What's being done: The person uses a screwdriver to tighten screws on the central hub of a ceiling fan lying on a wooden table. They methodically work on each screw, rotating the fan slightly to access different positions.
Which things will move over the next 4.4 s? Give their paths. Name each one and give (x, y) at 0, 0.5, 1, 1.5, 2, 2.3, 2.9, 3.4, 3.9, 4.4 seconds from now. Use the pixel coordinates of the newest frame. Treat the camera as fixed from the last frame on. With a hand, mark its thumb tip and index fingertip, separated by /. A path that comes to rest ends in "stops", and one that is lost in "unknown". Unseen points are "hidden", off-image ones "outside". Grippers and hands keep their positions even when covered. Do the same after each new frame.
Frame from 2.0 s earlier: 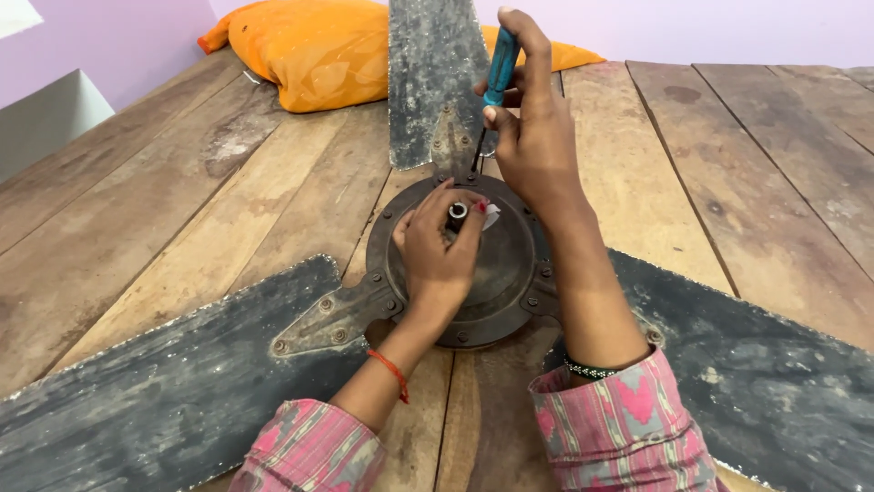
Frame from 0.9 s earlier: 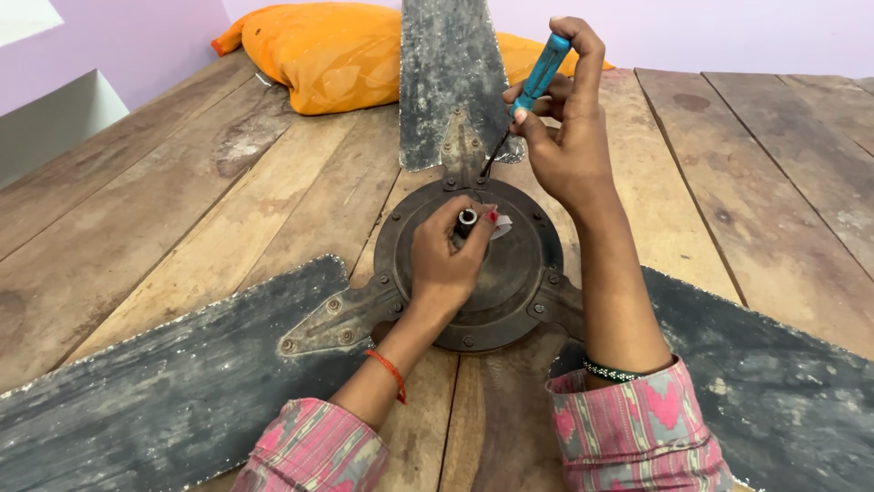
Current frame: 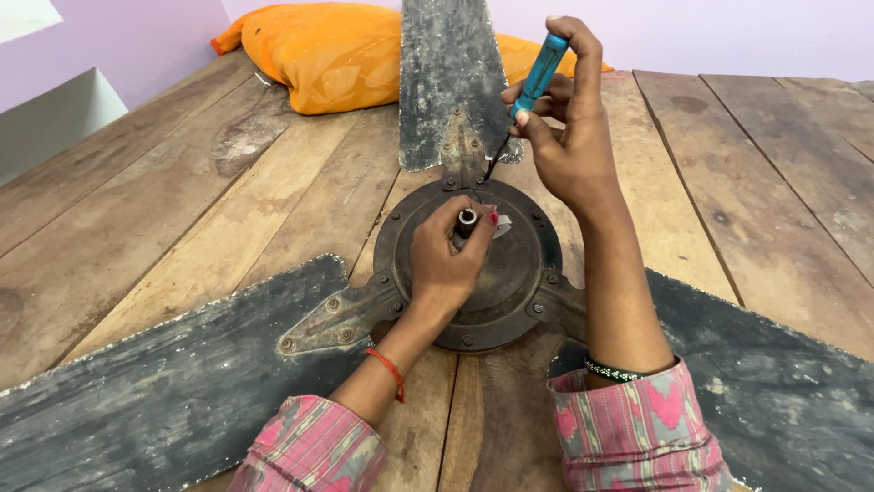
blue-handled screwdriver: (526, 100) (520, 100) (513, 107) (516, 105) (520, 103) (522, 102) (493, 110) (487, 105) (501, 104) (464, 105)
right hand: (518, 112)/(554, 39) (512, 113)/(543, 29) (508, 119)/(527, 36) (511, 117)/(538, 32) (515, 114)/(546, 33) (516, 113)/(548, 33) (485, 118)/(498, 43) (460, 117)/(485, 37) (490, 83)/(508, 25) (453, 87)/(459, 58)

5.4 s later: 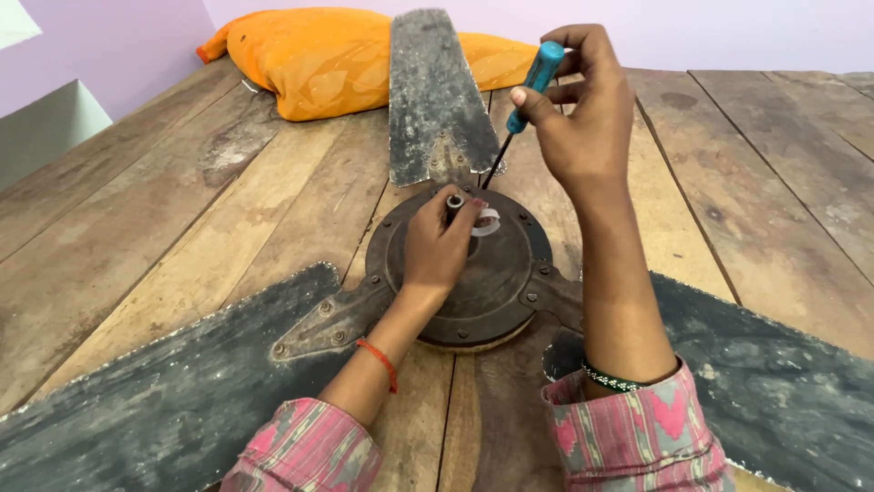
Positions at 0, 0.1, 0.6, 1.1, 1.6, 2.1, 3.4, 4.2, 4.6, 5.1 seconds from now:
blue-handled screwdriver: (520, 112) (526, 112) (557, 133) (555, 133) (556, 136) (544, 137) (549, 134) (541, 131) (538, 130) (551, 130)
left hand: (474, 200)/(475, 217) (476, 199)/(473, 218) (480, 207)/(465, 204) (481, 267)/(456, 174) (477, 287)/(450, 184) stops
right hand: (513, 93)/(549, 51) (518, 88)/(550, 45) (550, 106)/(572, 61) (547, 106)/(583, 68) (543, 108)/(589, 74) (536, 111)/(564, 50) (542, 116)/(572, 54) (536, 136)/(545, 54) (517, 135)/(548, 69) (529, 130)/(579, 84)

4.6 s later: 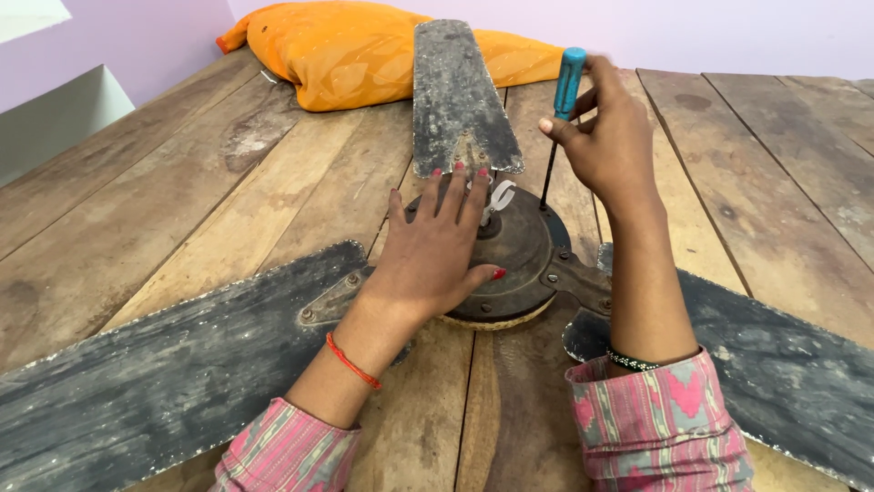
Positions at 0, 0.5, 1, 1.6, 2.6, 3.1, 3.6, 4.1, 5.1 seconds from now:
blue-handled screwdriver: (561, 119) (572, 119) (593, 134) (590, 153) (609, 163) stops
left hand: (499, 274)/(479, 172) (497, 274)/(481, 169) (499, 274)/(477, 170) (496, 275)/(476, 172) (507, 277)/(493, 163) (552, 316)/(550, 226) (547, 308)/(543, 226) (548, 301)/(538, 221) (546, 301)/(536, 223)
right hand: (540, 123)/(573, 58) (551, 119)/(602, 74) (579, 125)/(606, 75) (578, 148)/(588, 91) (602, 168)/(608, 125) (605, 159)/(623, 76) (602, 166)/(624, 78) (602, 171)/(617, 87) (598, 165)/(630, 81)

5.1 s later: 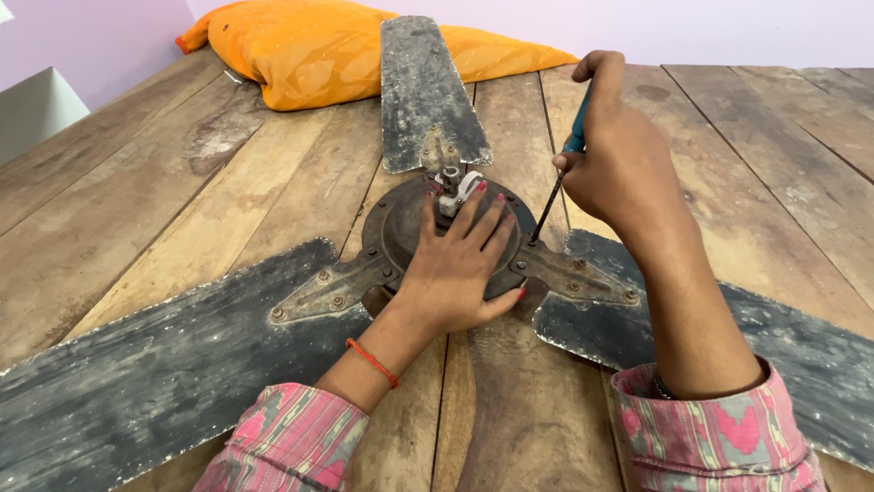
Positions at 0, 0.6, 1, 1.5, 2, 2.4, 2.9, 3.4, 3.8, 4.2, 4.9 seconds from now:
blue-handled screwdriver: (569, 150) (565, 149) (566, 149) (557, 150) (554, 148) (542, 150) (556, 148) (559, 155) (551, 165) (552, 169) (557, 170)
right hand: (560, 157)/(586, 74) (555, 155)/(568, 70) (563, 134)/(564, 65) (551, 141)/(549, 78) (551, 140)/(547, 75) (538, 138)/(534, 70) (536, 135)/(562, 56) (552, 144)/(565, 61) (538, 159)/(543, 78) (546, 163)/(534, 82) (539, 162)/(566, 92)

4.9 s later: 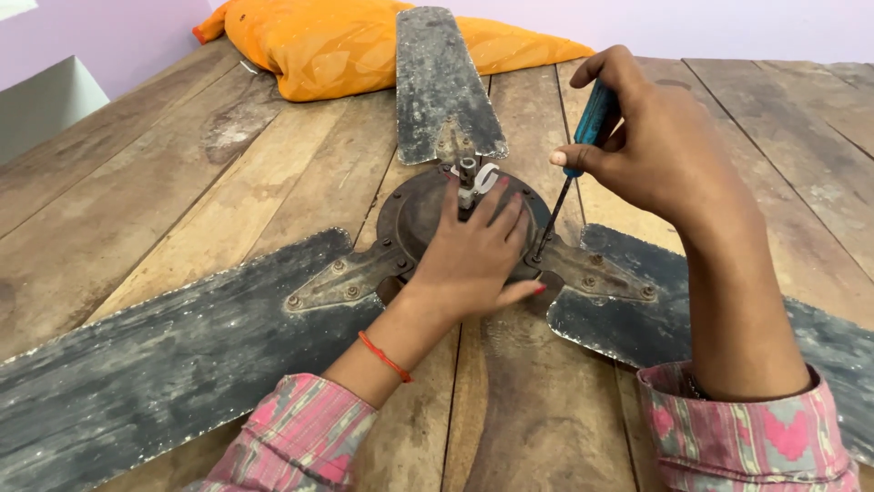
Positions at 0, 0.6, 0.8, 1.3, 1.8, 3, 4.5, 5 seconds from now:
blue-handled screwdriver: (575, 164) (557, 171) (564, 168) (563, 157) (568, 158) (556, 158) (533, 159) (494, 195)
left hand: (540, 289)/(517, 212) (588, 230)/(540, 146) (618, 202)/(536, 102) (580, 153)/(566, 159) (585, 155)/(568, 148) (561, 162)/(559, 167) (473, 162)/(459, 119) (503, 153)/(478, 125)
right hand: (557, 156)/(587, 85) (568, 130)/(534, 80) (581, 109)/(546, 78) (576, 112)/(550, 75) (569, 113)/(566, 77) (545, 119)/(544, 79) (511, 140)/(559, 45) (500, 173)/(522, 73)

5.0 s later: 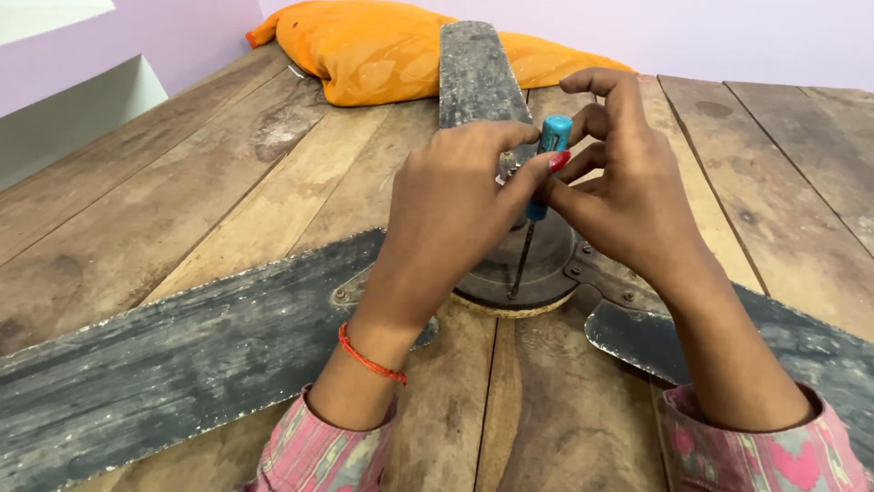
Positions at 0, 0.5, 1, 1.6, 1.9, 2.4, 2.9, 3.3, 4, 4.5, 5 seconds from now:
left hand: (552, 161)/(527, 134) (556, 164)/(529, 133) (560, 154)/(523, 143) (531, 142)/(508, 131) (543, 152)/(517, 145) (543, 141)/(528, 145) (555, 150)/(524, 154) (563, 149)/(529, 155) (558, 140)/(549, 166) (564, 144)/(542, 164) (569, 138)/(549, 159)
right hand: (543, 180)/(572, 86) (544, 172)/(573, 86) (535, 169)/(580, 72) (533, 172)/(524, 106) (545, 160)/(534, 120) (542, 175)/(552, 123) (545, 179)/(516, 115) (553, 157)/(561, 117) (553, 164)/(540, 119) (533, 179)/(525, 111) (537, 179)/(527, 116)

